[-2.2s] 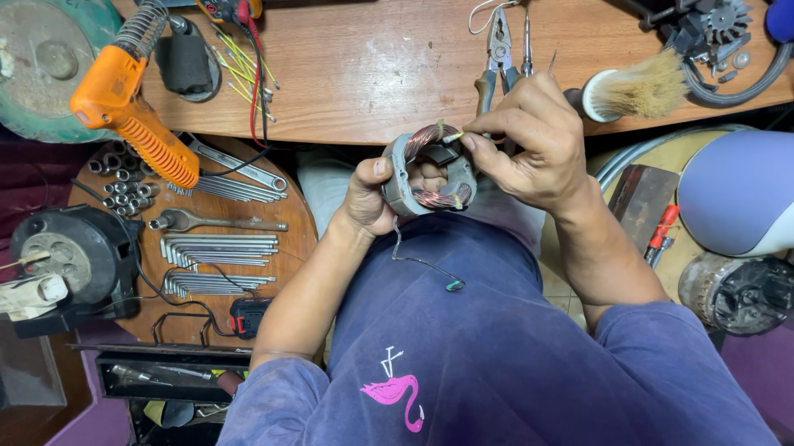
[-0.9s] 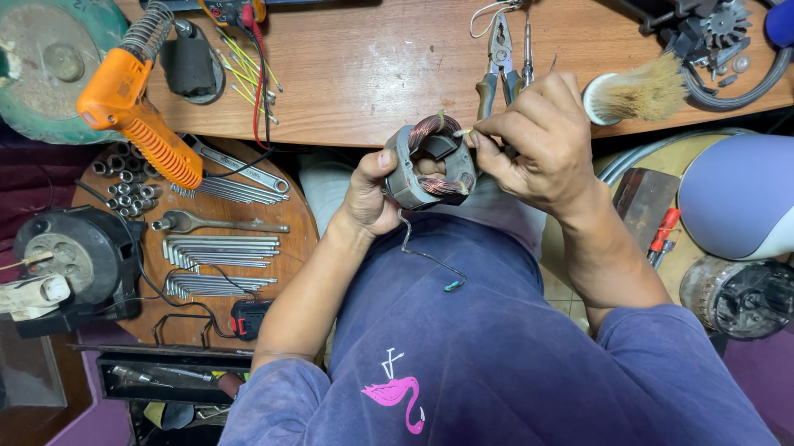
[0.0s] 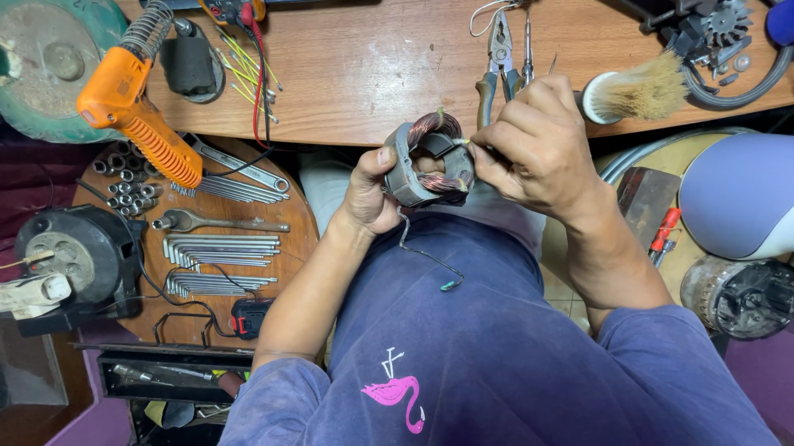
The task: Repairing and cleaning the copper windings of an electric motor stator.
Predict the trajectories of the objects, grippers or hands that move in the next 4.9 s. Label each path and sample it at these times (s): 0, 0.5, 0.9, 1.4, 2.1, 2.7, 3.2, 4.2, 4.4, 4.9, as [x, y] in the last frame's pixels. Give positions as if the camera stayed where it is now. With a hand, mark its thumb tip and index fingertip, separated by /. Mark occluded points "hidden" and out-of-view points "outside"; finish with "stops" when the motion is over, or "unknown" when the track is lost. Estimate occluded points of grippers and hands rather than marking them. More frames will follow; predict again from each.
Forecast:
motor stator with copper windings: [429, 161] [431, 163] [424, 161] [419, 163] [418, 169] stops
yellow cotton swab: [466, 141] [479, 122] [471, 144] [468, 152] [471, 146] [470, 141] [466, 145] [481, 119] [476, 151] [469, 159]
left hand: [391, 154]/[438, 122] [392, 161]/[435, 132] [376, 150]/[433, 120] [370, 151]/[452, 146] [370, 154]/[445, 142] [371, 151]/[445, 143] [369, 153]/[451, 155] [371, 149]/[440, 152] [370, 145]/[440, 150] [367, 137]/[437, 149]
right hand: [465, 141]/[483, 138] [482, 123]/[492, 123] [474, 142]/[483, 137] [473, 151]/[476, 145] [475, 146]/[480, 138] [474, 138]/[478, 129] [472, 144]/[471, 135] [477, 121]/[479, 116] [481, 152]/[484, 141] [470, 157]/[470, 154]

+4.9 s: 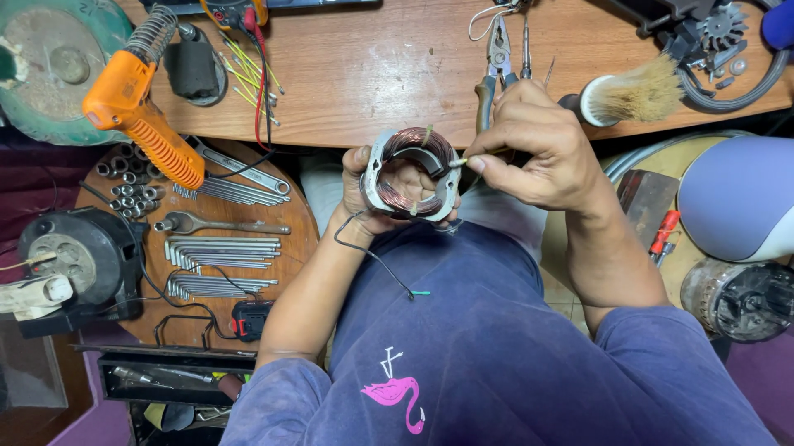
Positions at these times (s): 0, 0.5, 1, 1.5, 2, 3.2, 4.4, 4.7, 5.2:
motor stator with copper windings: [412, 173] [412, 173] [409, 171] [413, 146] [421, 146] [413, 148] [422, 174] [431, 184] [424, 185]
yellow cotton swab: [468, 160] [470, 150] [461, 155] [473, 128] [475, 148] hidden [467, 134] [463, 133] [491, 128]
left hand: [366, 139]/[436, 150] [362, 134]/[432, 149] [361, 124]/[432, 147] [356, 118]/[431, 146] [368, 122]/[438, 130] [404, 165]/[409, 118] [402, 195]/[429, 144] [419, 218]/[439, 143] [407, 215]/[436, 145]
right hand: [469, 158]/[469, 156] [472, 151]/[473, 145] [463, 152]/[466, 144] [461, 184]/[448, 99] [446, 193]/[438, 118] [502, 122]/[480, 100] [484, 120]/[485, 115] [476, 121]/[480, 116] [493, 125]/[502, 117]

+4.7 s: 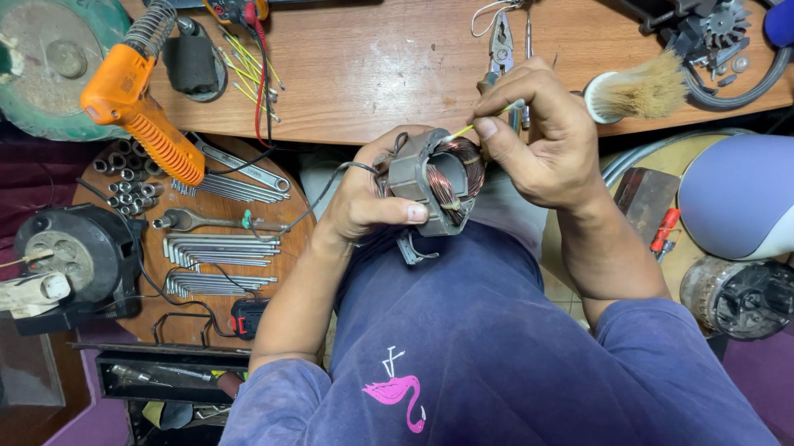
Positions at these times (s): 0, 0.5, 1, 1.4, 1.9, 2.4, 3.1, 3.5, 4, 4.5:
motor stator with copper windings: [434, 181] [427, 182] [418, 166] [418, 167] [412, 161] [403, 154] [417, 167] [422, 176] stops
yellow cotton swab: [466, 129] [496, 124] [495, 128] [489, 132] [475, 161] [466, 166] [458, 178] [475, 184] [471, 184] [485, 180]
left hand: [422, 215]/[442, 139] [410, 212]/[439, 141] [395, 190]/[419, 143] [393, 187]/[417, 141] [399, 187]/[418, 133] [379, 168]/[404, 130] [409, 208]/[415, 119] [426, 227]/[422, 126] [433, 235]/[422, 132] [430, 232]/[419, 130]
right hand: [480, 117]/[484, 112] [498, 120]/[507, 113] [499, 123]/[507, 114] [491, 131]/[503, 122] [488, 161]/[480, 155] [477, 166]/[471, 158] [472, 179]/[466, 171] [461, 182]/[474, 166] [483, 182]/[513, 167] [480, 176]/[510, 166]

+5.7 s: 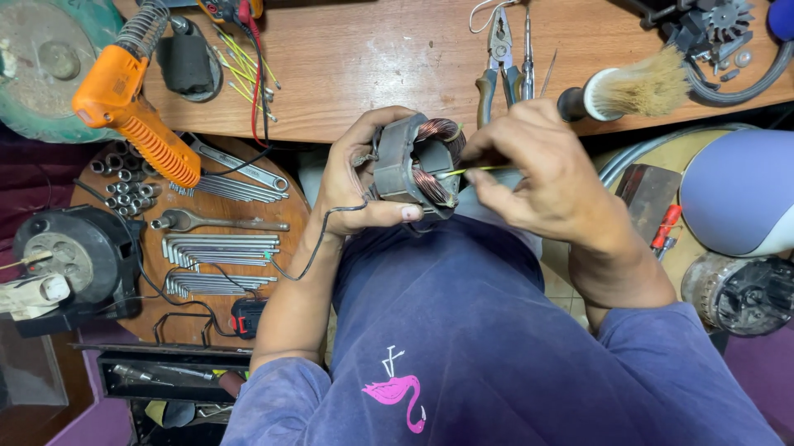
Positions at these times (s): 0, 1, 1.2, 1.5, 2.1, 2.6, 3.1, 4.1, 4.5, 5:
motor stator with copper windings: [417, 165] [405, 157] [408, 156] [411, 159] [413, 159] [413, 158] [412, 157] [404, 155] stops
yellow cotton swab: [471, 170] [455, 165] [469, 157] [476, 158] [467, 159] [477, 153] [472, 158] [492, 157] [485, 138] [493, 152]
left hand: [414, 213]/[411, 116] [397, 197]/[404, 103] [403, 195]/[405, 101] [408, 206]/[408, 106] [411, 206]/[409, 105] [406, 203]/[409, 112] [405, 202]/[408, 111] [382, 189]/[403, 112] [383, 188]/[410, 126] [373, 178]/[373, 165]
right hand: [469, 170]/[472, 156] [453, 167]/[463, 156] [470, 148]/[484, 145] [478, 145]/[496, 152] [462, 150]/[484, 155] [473, 146]/[503, 145] [463, 156]/[491, 157] [482, 157]/[494, 151] [477, 132]/[493, 132] [480, 151]/[499, 146]

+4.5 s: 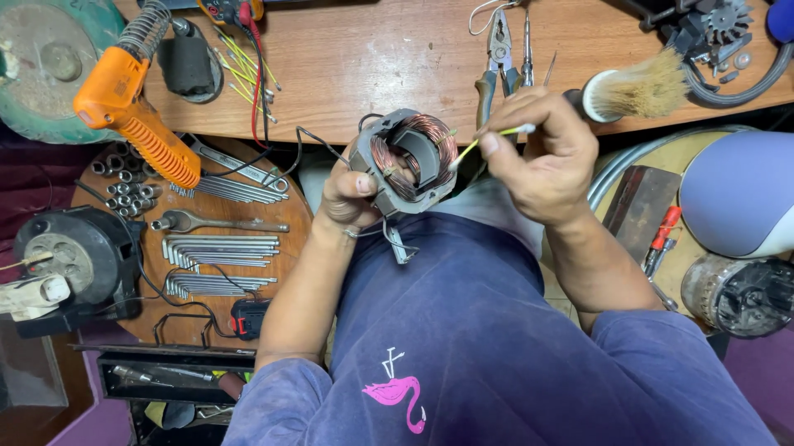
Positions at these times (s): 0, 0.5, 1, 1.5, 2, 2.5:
yellow cotton swab: [486, 139] [494, 153] [508, 135] [458, 150] [459, 154] [464, 158]
left hand: [384, 188]/[411, 126] [374, 178]/[374, 165] [371, 185]/[373, 170] [362, 179]/[368, 157] [365, 178]/[393, 133] [340, 177]/[364, 140]
right hand: [478, 132]/[495, 132] [482, 151]/[501, 146] [500, 134]/[520, 129] [466, 165]/[467, 156] [469, 162]/[466, 154] [481, 160]/[475, 157]

